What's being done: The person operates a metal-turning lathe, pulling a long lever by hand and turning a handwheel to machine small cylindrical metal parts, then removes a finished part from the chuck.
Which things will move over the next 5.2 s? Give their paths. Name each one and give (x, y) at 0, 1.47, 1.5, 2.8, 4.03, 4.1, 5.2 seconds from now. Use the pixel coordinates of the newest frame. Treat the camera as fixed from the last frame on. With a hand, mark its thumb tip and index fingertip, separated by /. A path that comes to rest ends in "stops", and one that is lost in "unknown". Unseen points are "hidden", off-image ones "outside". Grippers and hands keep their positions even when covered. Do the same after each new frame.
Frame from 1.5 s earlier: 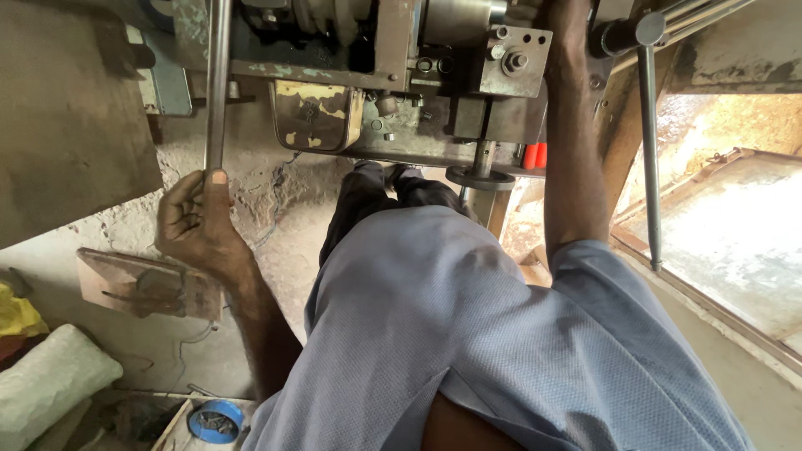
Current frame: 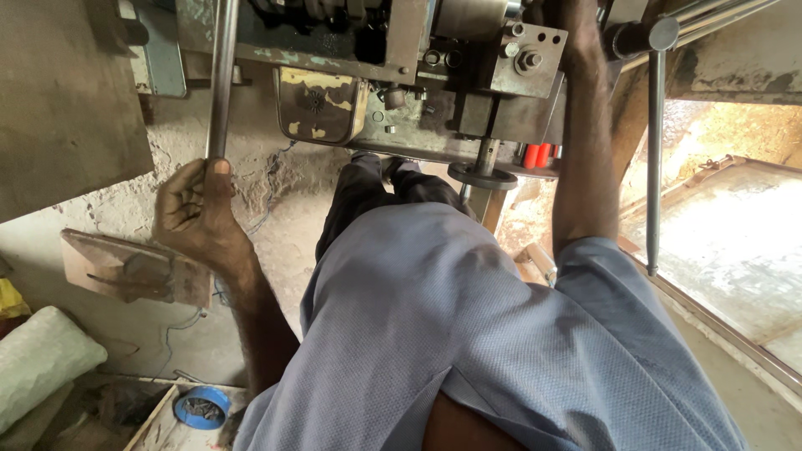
long steel lever: (222, 75) (168, 8) (168, 8) (160, 19) (168, 52) (168, 58) (153, 34)
left hand: (220, 165)/(202, 165) (174, 183)/(157, 180) (173, 182)/(156, 179) (167, 183)/(151, 180) (170, 176)/(155, 172) (169, 174)/(151, 171) (159, 172)/(138, 158)
right hand: outside/(560, 0) (539, 57)/(543, 50) (543, 65)/(540, 60) (633, 81)/(619, 63) (513, 146)/(515, 137) (471, 155)/(470, 147) (421, 89)/(410, 48)

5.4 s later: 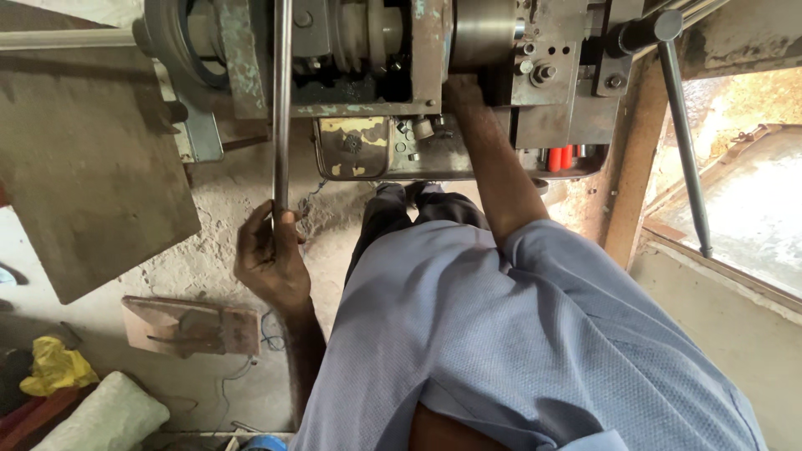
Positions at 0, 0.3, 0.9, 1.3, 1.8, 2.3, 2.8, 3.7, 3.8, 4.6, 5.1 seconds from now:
long steel lever: (282, 98) (282, 92) (280, 99) (284, 109) (281, 121) (275, 161) (283, 169) (260, 82) (238, 76) (216, 80) (209, 97)
dark metal handwheel: (538, 187) (538, 187) (538, 187) (538, 187) (538, 187) (538, 187) (530, 193) (510, 194) (508, 197) (523, 184) (524, 178)
left hand: (287, 215)/(269, 202) (287, 211)/(268, 199) (282, 204)/(266, 196) (283, 206)/(270, 199) (279, 214)/(261, 205) (290, 222)/(260, 193) (295, 221)/(268, 193) (162, 233)/(147, 214) (123, 218)/(142, 196) (92, 235)/(89, 216) (96, 264)/(104, 239)
right hand: (449, 113)/(444, 75) (449, 103)/(445, 71) (445, 157)/(447, 151) (494, 232)/(493, 224) (507, 272)/(506, 270) (498, 300)/(493, 294) (500, 216)/(516, 208) (478, 190)/(487, 195) (474, 192)/(484, 196) (474, 186)/(484, 186) (466, 194)/(469, 190)

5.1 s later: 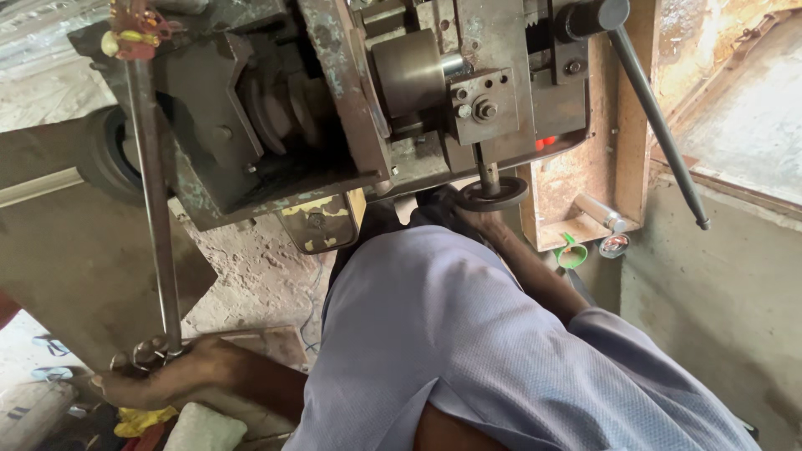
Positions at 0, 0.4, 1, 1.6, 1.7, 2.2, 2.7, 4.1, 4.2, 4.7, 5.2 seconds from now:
left hand: (108, 391)/(108, 360) (110, 380)/(109, 354) (105, 380)/(104, 359) (99, 372)/(96, 356) (99, 375)/(98, 357) (104, 385)/(102, 360) (101, 385)/(109, 359) (98, 386)/(97, 357) (95, 386)/(101, 356) (94, 386)/(104, 356) (105, 387)/(103, 355)
right hand: (442, 201)/(445, 195) (498, 195)/(494, 193) (477, 205)/(471, 196) (549, 196)/(508, 213) (550, 195)/(512, 216) (554, 186)/(523, 217) (469, 203)/(469, 214) (476, 210)/(471, 204) (482, 212)/(476, 214) (549, 184)/(523, 217) (476, 210)/(471, 219)

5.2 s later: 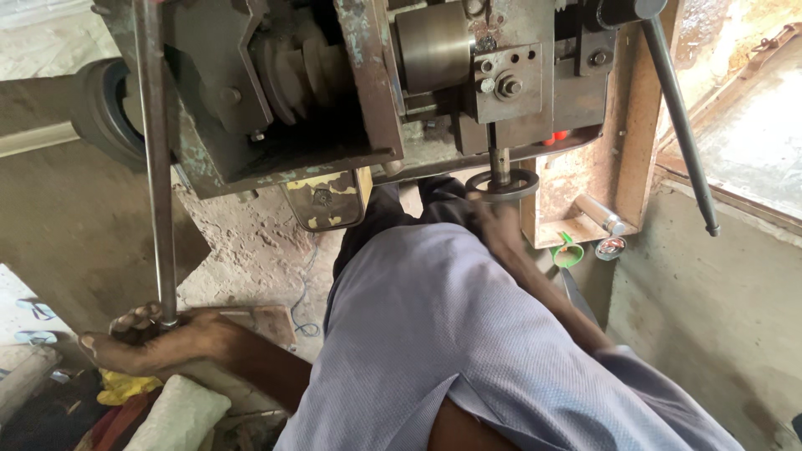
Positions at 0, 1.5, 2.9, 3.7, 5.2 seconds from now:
left hand: (98, 354)/(96, 322) (86, 348)/(95, 321) (144, 339)/(93, 324) (97, 353)/(88, 326) (95, 349)/(102, 326)
right hand: (482, 194)/(476, 203) (522, 182)/(504, 191) (482, 204)/(477, 214) (483, 196)/(480, 190) (520, 198)/(510, 198)

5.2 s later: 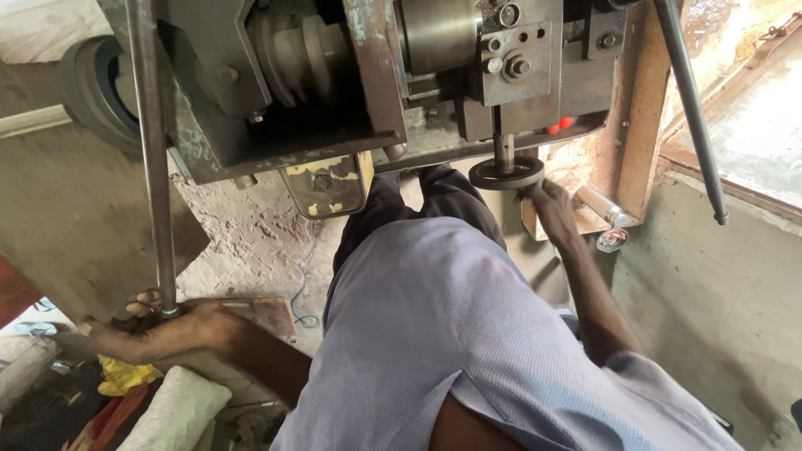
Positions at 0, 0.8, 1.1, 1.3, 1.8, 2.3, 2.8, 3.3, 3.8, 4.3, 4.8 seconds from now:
long steel lever: (154, 140) (155, 137) (154, 134) (156, 135) (154, 135) (156, 139) (172, 144) (153, 138) stops
left hand: (96, 337)/(103, 314) (98, 337)/(87, 308) (95, 337)/(80, 312) (99, 337)/(82, 307) (98, 335)/(82, 310) (112, 340)/(87, 311) (164, 316)/(126, 326) (102, 339)/(85, 311) (104, 339)/(97, 307) (103, 344)/(104, 310) (147, 336)/(96, 320)
right hand: (527, 190)/(516, 191) (514, 185)/(511, 172) (518, 178)/(504, 191) (563, 164)/(524, 178) (565, 158)/(533, 192) (515, 174)/(507, 179) (508, 179)/(502, 172) (503, 184)/(501, 172) (573, 161)/(539, 190) (564, 159)/(530, 186) (526, 185)/(516, 183)

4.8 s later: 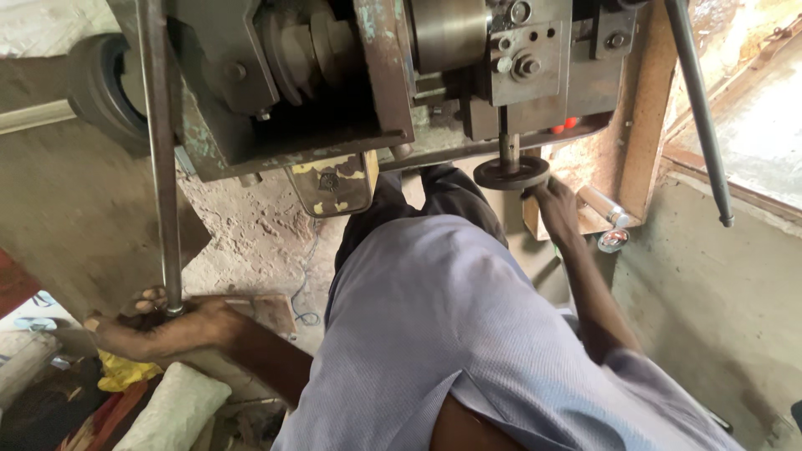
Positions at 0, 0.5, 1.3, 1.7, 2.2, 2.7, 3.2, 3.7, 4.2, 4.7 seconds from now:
left hand: (149, 337)/(98, 320) (131, 325)/(118, 313) (106, 339)/(95, 306) (109, 345)/(88, 310) (122, 339)/(98, 307) (150, 317)/(116, 319) (107, 333)/(91, 306) (110, 341)/(87, 309) (104, 341)/(85, 310) (158, 333)/(103, 320)
right hand: (529, 187)/(519, 184) (491, 182)/(487, 177) (562, 167)/(528, 180) (574, 163)/(542, 193) (482, 183)/(478, 189) (490, 187)/(484, 183) (528, 190)/(521, 179) (566, 168)/(527, 181) (572, 163)/(542, 196) (488, 182)/(484, 183)

